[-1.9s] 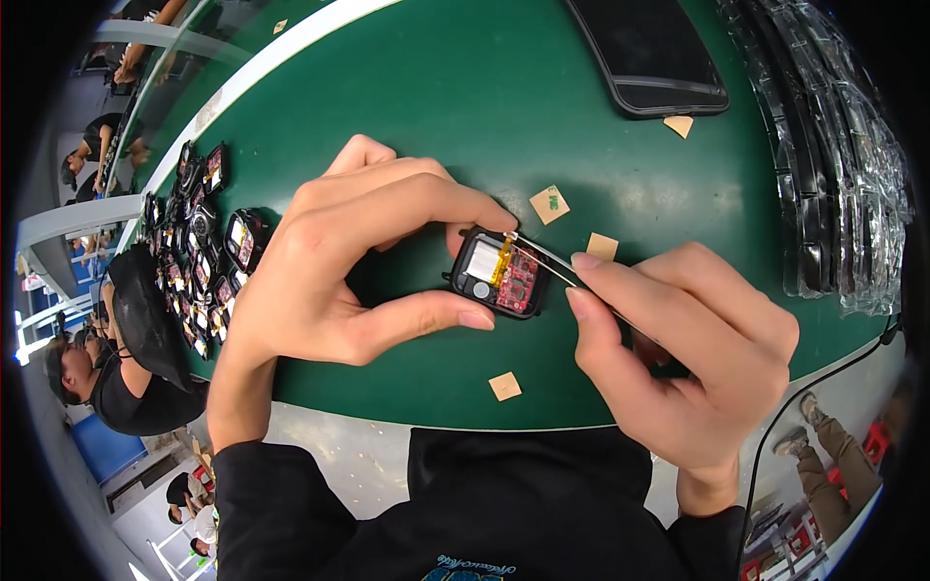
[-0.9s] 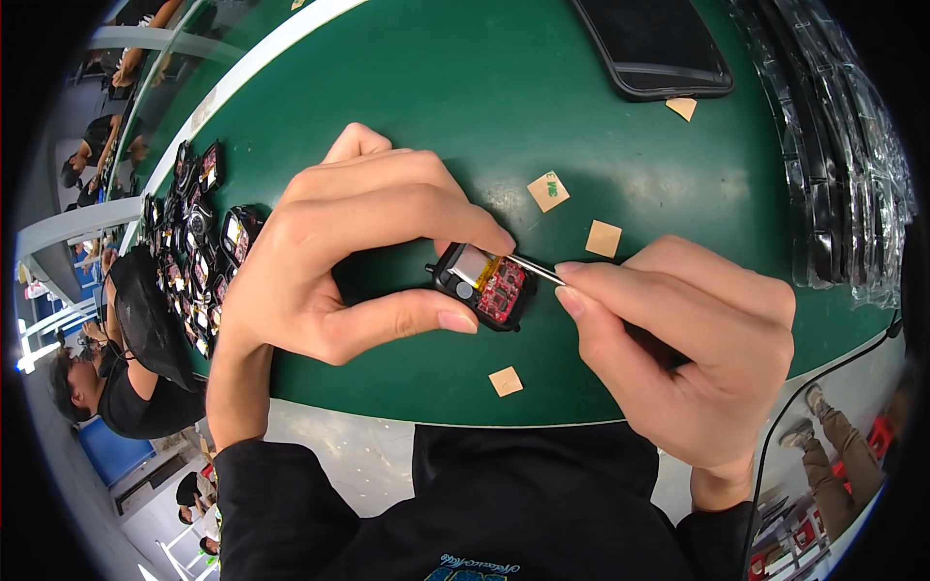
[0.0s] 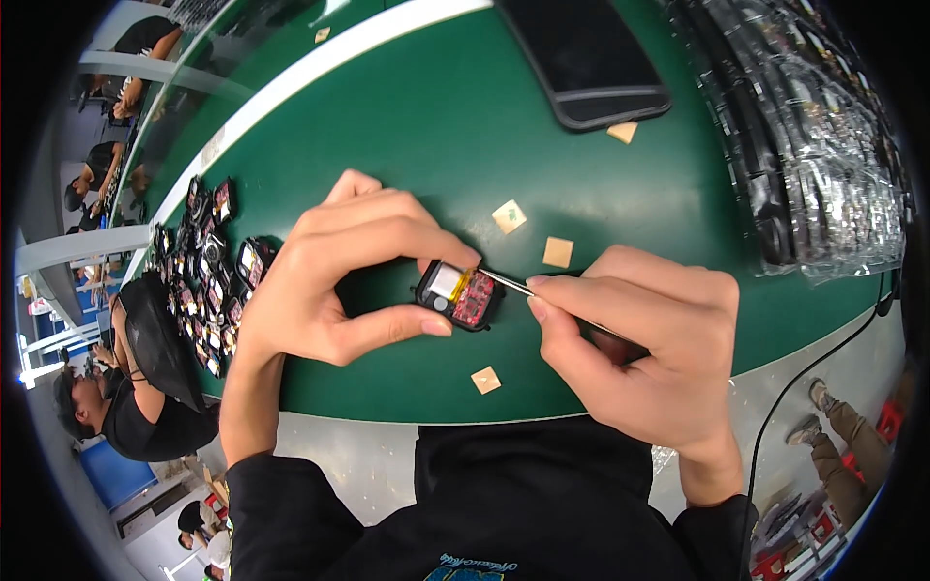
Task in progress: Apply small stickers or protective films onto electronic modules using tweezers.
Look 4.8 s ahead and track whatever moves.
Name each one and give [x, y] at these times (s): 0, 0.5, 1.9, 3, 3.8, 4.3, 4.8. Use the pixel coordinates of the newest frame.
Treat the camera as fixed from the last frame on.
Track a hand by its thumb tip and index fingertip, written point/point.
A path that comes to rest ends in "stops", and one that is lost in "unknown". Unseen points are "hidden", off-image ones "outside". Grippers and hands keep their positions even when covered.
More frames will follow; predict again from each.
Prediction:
metal tweezers: [523, 289] [568, 268] [618, 275] [614, 263] [564, 282] [552, 275] [549, 289]
black module with red circuit board: [459, 296] [438, 282] hidden hidden hidden hidden hidden
black module with red circuit board: hidden hidden [192, 195] [452, 213] [489, 285] [490, 281] [481, 295]
left hand: [443, 346]/[450, 261] [424, 311]/[433, 239] [222, 178]/[207, 174] [453, 269]/[452, 183] [477, 348]/[492, 241] [480, 338]/[487, 236] [468, 361]/[479, 255]
right hand: [559, 300]/[544, 285] [559, 272]/[560, 250] [617, 281]/[618, 263] [606, 270]/[610, 237] [582, 299]/[580, 275] [577, 293]/[563, 261] [583, 306]/[565, 279]

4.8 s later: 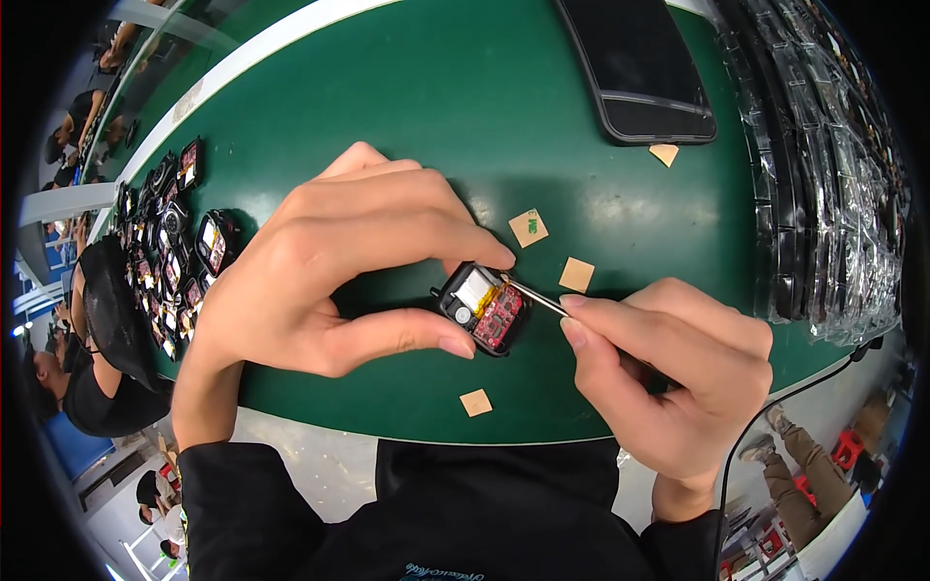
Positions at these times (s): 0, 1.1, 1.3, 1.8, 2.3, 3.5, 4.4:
metal tweezers: [555, 306] [554, 314] [600, 302] [575, 291] [564, 283] [628, 290] [592, 308]
black module with red circuit board: [482, 308] [475, 312] [477, 296] [565, 257] [896, 294] hidden hidden
black module with red circuit board: hidden hidden hidden hidden hidden [361, 96] [502, 294]
left hand: [458, 378]/[482, 259] [451, 368]/[467, 268] [448, 352]/[478, 257] [462, 292]/[482, 144] [874, 290]/[893, 264] [337, 113]/[354, 45] [471, 345]/[509, 245]
right hand: [588, 328]/[576, 299] [581, 324]/[569, 307] [598, 306]/[598, 283] [566, 300]/[571, 278] [554, 286]/[552, 260] [612, 283]/[621, 263] [596, 313]/[599, 296]

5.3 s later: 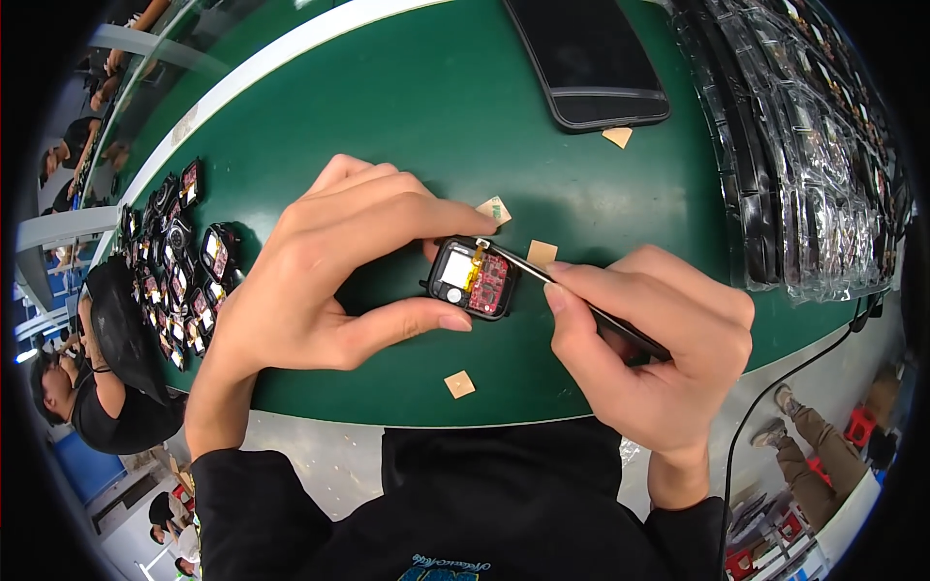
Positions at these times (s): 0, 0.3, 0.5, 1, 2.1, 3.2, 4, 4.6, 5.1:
metal tweezers: [552, 283] [541, 282] [531, 279] [529, 284] [530, 294] [525, 296] [508, 279] [560, 248] [543, 256]
black module with red circuit board: [472, 277] [473, 277] [465, 281] [458, 291] [456, 299] [458, 302] [419, 294] [455, 187] [890, 261]
left hand: [457, 347]/[469, 230] [457, 343]/[465, 231] [449, 345]/[460, 232] [440, 355]/[453, 239] [438, 355]/[451, 257] [446, 360]/[445, 255] [396, 321]/[406, 258] [439, 256]/[423, 101] [833, 224]/[867, 198]
right hand: [568, 296]/[560, 274] [561, 296]/[556, 261] [558, 296]/[549, 266] [563, 297]/[549, 274] [556, 306]/[543, 288] [558, 309]/[542, 293] [516, 290]/[514, 271] [549, 245]/[545, 220] [534, 260]/[529, 246]

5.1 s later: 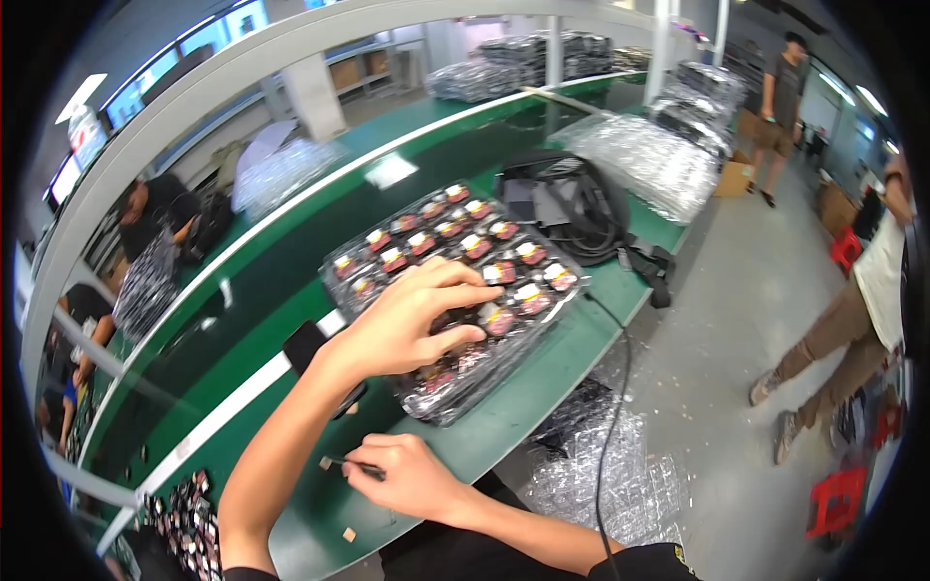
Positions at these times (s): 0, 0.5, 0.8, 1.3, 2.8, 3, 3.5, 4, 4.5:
metal tweezers: [357, 466] [377, 467] [376, 469] [383, 454] [365, 485] [363, 483] [356, 482] [361, 485] [366, 487]
black module with red circuit board: hidden [145, 447] [147, 450] [250, 466] [329, 492] [329, 491] [326, 488] [324, 494] [326, 497]
left hand: [472, 343]/[490, 296] [212, 422]/[206, 403] [156, 449]/[142, 437] [287, 475]/[275, 438] [351, 530]/[331, 478] [351, 531]/[330, 479] [354, 525]/[330, 475] [345, 532]/[332, 483] [348, 532]/[335, 485]
right hand: [351, 469]/[352, 465] [366, 468]/[363, 459] [371, 469]/[367, 460] [381, 453]/[379, 444] [379, 484]/[364, 478] [378, 483]/[363, 477] [375, 485]/[355, 473] [377, 484]/[361, 478] [380, 488]/[365, 483]

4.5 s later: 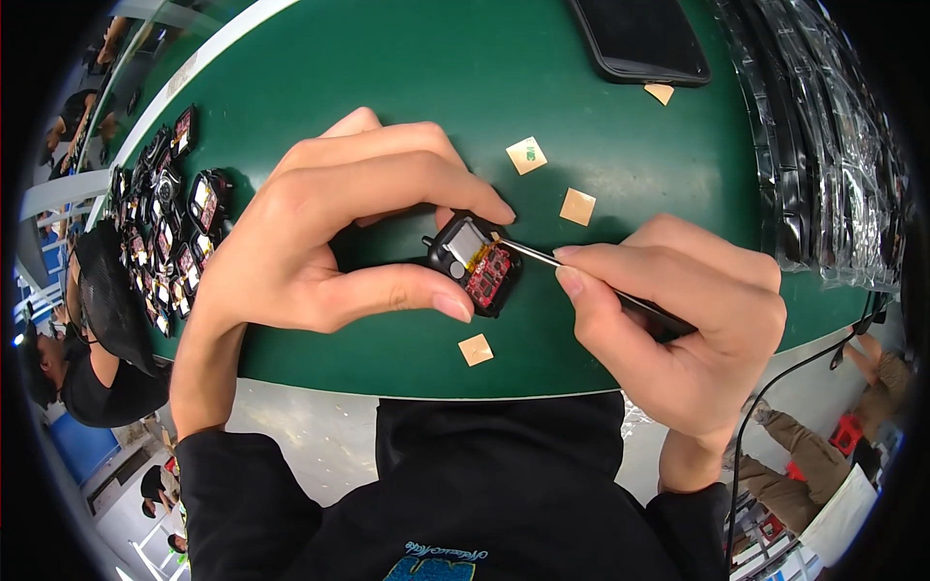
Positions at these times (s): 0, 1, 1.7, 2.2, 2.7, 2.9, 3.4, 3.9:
metal tweezers: [559, 264] [570, 267] [606, 233] [579, 225] [567, 244] [582, 252] [596, 260] [601, 222]
black module with red circuit board: [474, 264] [459, 273] [479, 256] [751, 90] [878, 154] [882, 163] [882, 163] hidden
black module with red circuit board: hidden hidden hidden hidden hidden hidden [170, 49] [232, 35]
left hand: [457, 346]/[474, 213] [465, 325]/[478, 236] [456, 292]/[478, 215] [597, 159]/[649, 5] [823, 133]/[855, 107] unknown
right hand: [585, 281]/[573, 259] [586, 275]/[572, 255] [597, 241]/[608, 210] [568, 229]/[569, 198] [556, 247]/[556, 227] [562, 254]/[562, 224] [588, 261]/[586, 240] [617, 226]/[616, 209]

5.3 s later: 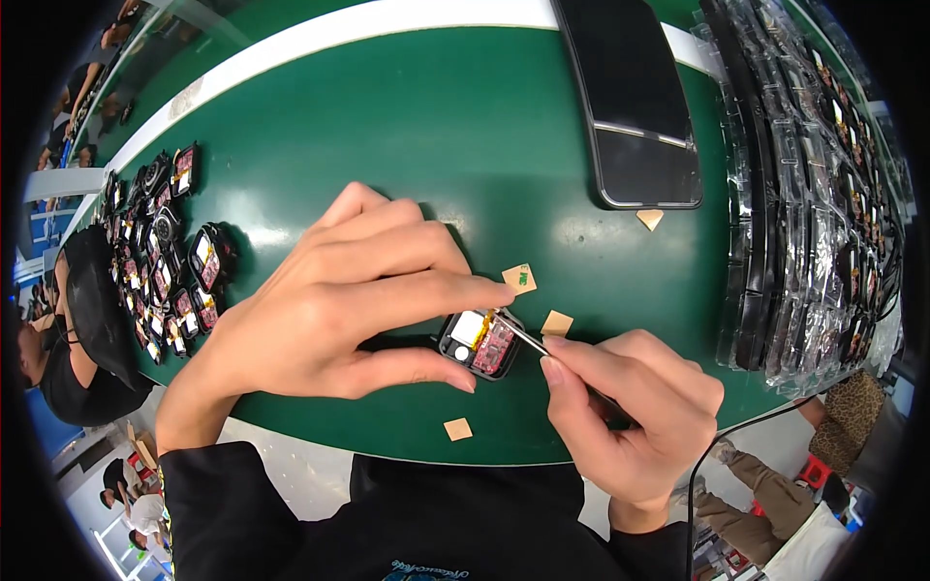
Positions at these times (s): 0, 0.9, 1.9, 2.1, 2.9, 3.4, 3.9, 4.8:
metal tweezers: [543, 349] [538, 343] [541, 354] [539, 355] [533, 360] [580, 352] [582, 350] [592, 347]
black module with red circuit board: [481, 341] [476, 339] [471, 349] [471, 352] [469, 357] [467, 339] [510, 327] [821, 336]
left hand: [454, 397]/[493, 296] [445, 397]/[472, 294] [445, 412]/[472, 308] [445, 416]/[473, 312] [446, 413]/[470, 318] [440, 377]/[474, 293] [491, 361]/[528, 228] outside
right hand: [554, 364]/[559, 337] [549, 363]/[559, 336] [559, 365]/[560, 348] [559, 365]/[560, 349] [553, 376]/[553, 353] [582, 353]/[592, 330] [564, 349]/[576, 322] [564, 340]/[569, 321]

